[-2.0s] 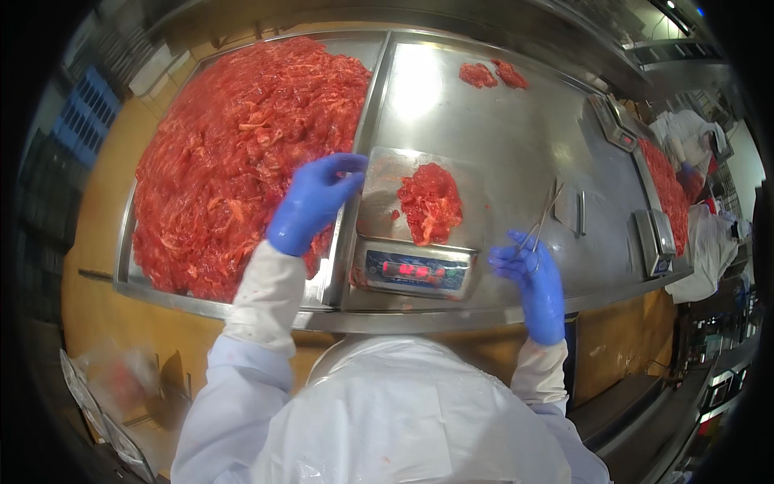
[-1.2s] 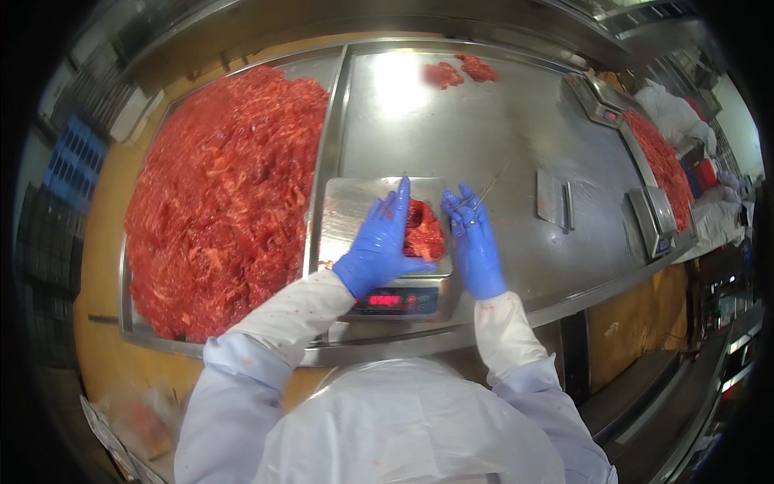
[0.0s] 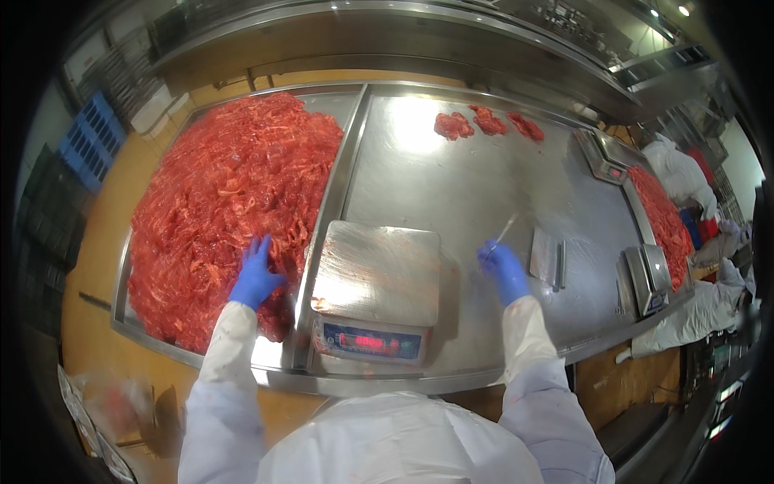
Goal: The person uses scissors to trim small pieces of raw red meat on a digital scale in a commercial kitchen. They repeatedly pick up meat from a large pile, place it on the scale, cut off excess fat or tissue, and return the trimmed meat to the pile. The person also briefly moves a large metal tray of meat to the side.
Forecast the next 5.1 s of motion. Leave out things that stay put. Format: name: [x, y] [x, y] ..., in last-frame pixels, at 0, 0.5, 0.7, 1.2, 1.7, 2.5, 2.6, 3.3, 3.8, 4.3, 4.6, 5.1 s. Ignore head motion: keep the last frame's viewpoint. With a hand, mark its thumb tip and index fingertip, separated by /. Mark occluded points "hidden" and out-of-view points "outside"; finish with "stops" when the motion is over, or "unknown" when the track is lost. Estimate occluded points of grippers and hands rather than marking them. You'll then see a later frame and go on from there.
metal scissors: [501, 236] [480, 283] [482, 278] [481, 275] [401, 309] [453, 251] [475, 261] [484, 288] [501, 294] [487, 302] [379, 285] [356, 330]
raw red meat strip: hidden [280, 282] [270, 275] [360, 280] [362, 262] stops
broad fatty slice of raw meat: hidden hidden hidden hidden hidden hidden hidden [253, 277] [358, 244] [381, 288] [385, 278] [366, 293]
left hand: [284, 278]/[269, 236] [286, 311]/[286, 300] [270, 277]/[274, 273] [362, 254]/[373, 245] [278, 299]/[279, 288] [342, 274]/[352, 257] [303, 261]/[305, 243] [265, 249]/[265, 234] [347, 235]/[356, 228] [273, 272]/[264, 252] [361, 271]/[354, 251] [325, 294]/[325, 288]
right hand: [495, 244]/[487, 244] [471, 292]/[481, 283] [472, 289]/[481, 281] [470, 286]/[484, 277] [401, 320]/[396, 302] [435, 276]/[434, 259] [454, 287]/[453, 269] [464, 313]/[463, 298] [480, 318]/[478, 301] [471, 327]/[461, 311] [373, 316]/[367, 303] [355, 355]/[353, 355]

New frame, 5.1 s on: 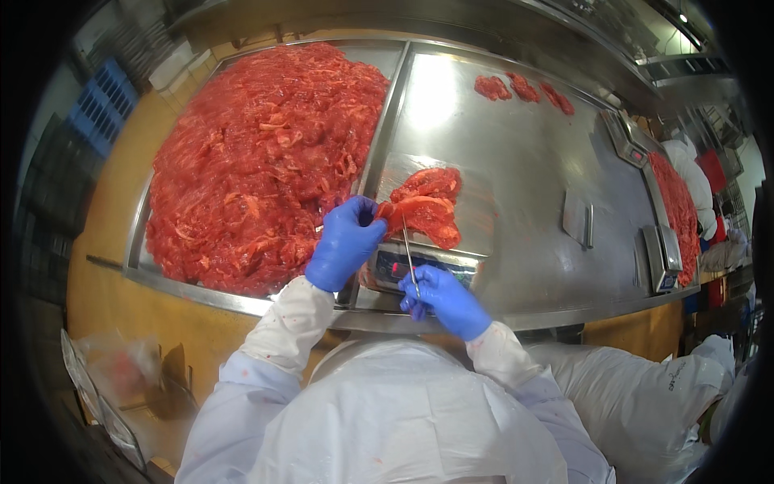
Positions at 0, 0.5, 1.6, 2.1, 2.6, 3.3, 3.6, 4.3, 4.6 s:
metal scissors: [410, 260] [407, 264] [399, 238] [492, 224] [437, 271] [415, 243] [411, 240] [415, 246] [496, 231]
left hand: [381, 221]/[378, 217] [376, 218]/[372, 215] [330, 187]/[327, 181] [347, 207]/[343, 188] [395, 230]/[393, 219] [393, 239]/[390, 227] [396, 243]/[393, 229] [334, 205]/[334, 195] [302, 213]/[296, 197]
right hand: [409, 285]/[403, 288] [409, 296]/[404, 297] [412, 257]/[392, 271] [492, 230]/[471, 234] [442, 298]/[429, 300] [416, 264]/[406, 268] [419, 254]/[403, 263] [418, 264]/[406, 271] [498, 253]/[474, 255]

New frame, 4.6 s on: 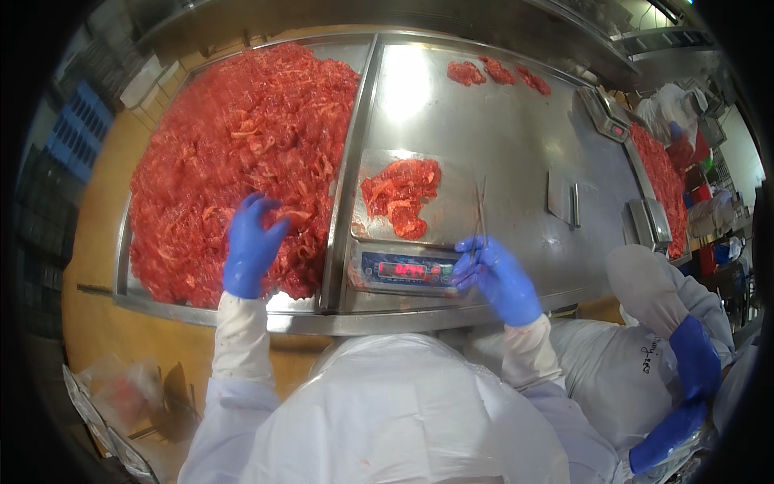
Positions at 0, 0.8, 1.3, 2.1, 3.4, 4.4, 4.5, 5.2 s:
metal scissors: [480, 221] [371, 242] [456, 305] [507, 325] [433, 245] [453, 240] [422, 252] [366, 257]
left hand: [281, 221]/[273, 205] [348, 211]/[346, 206] [378, 203]/[390, 188] [379, 203]/[381, 192] [389, 190]/[391, 181] [374, 208]/[375, 202] [364, 212]/[363, 206] [359, 224]/[355, 217]
right hand: [485, 244]/[460, 248] [372, 265]/[365, 271] [451, 320]/[434, 316] [478, 313]/[492, 305] [419, 273]/[413, 263] [429, 261]/[424, 254] [402, 276]/[399, 269] [365, 281]/[358, 289]

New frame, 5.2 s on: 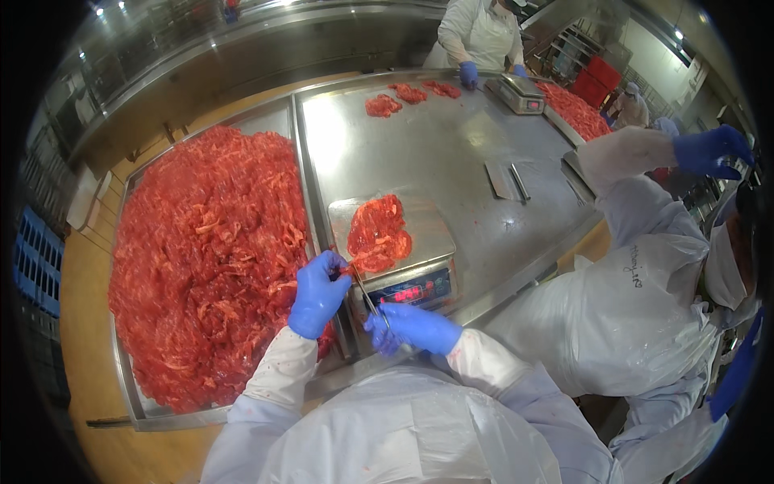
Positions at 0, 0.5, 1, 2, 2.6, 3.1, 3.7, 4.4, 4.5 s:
metal scissors: [368, 299] [368, 299] [363, 288] [362, 285] [431, 261] [417, 260] [421, 184] hidden hidden
raw red meat strip: [379, 217] [379, 217] [379, 217] [379, 217] [379, 217] [379, 217] [379, 217] [483, 263] [483, 263]
broad fatty slice of raw meat: [380, 250] [378, 249] [379, 247] [380, 247] [380, 247] [380, 247] [380, 247] [489, 261] [489, 261]
small raw meat trimming: [347, 271] [344, 274] [351, 275] [328, 278] hidden hidden hidden hidden hidden
left hand: [347, 274]/[342, 269] [343, 275]/[339, 271] [354, 283]/[350, 279] [296, 261]/[291, 255] [298, 274]/[289, 258] [346, 271]/[345, 259] [349, 258]/[330, 201] [494, 235]/[481, 200] [496, 232]/[485, 195]
right hand: [375, 319]/[372, 329] [367, 311]/[372, 321] [364, 294]/[364, 307] [365, 300]/[368, 310] [441, 275]/[428, 272] [414, 274]/[405, 276] [405, 196]/[417, 185] [488, 236]/[468, 227] [491, 235]/[472, 227]

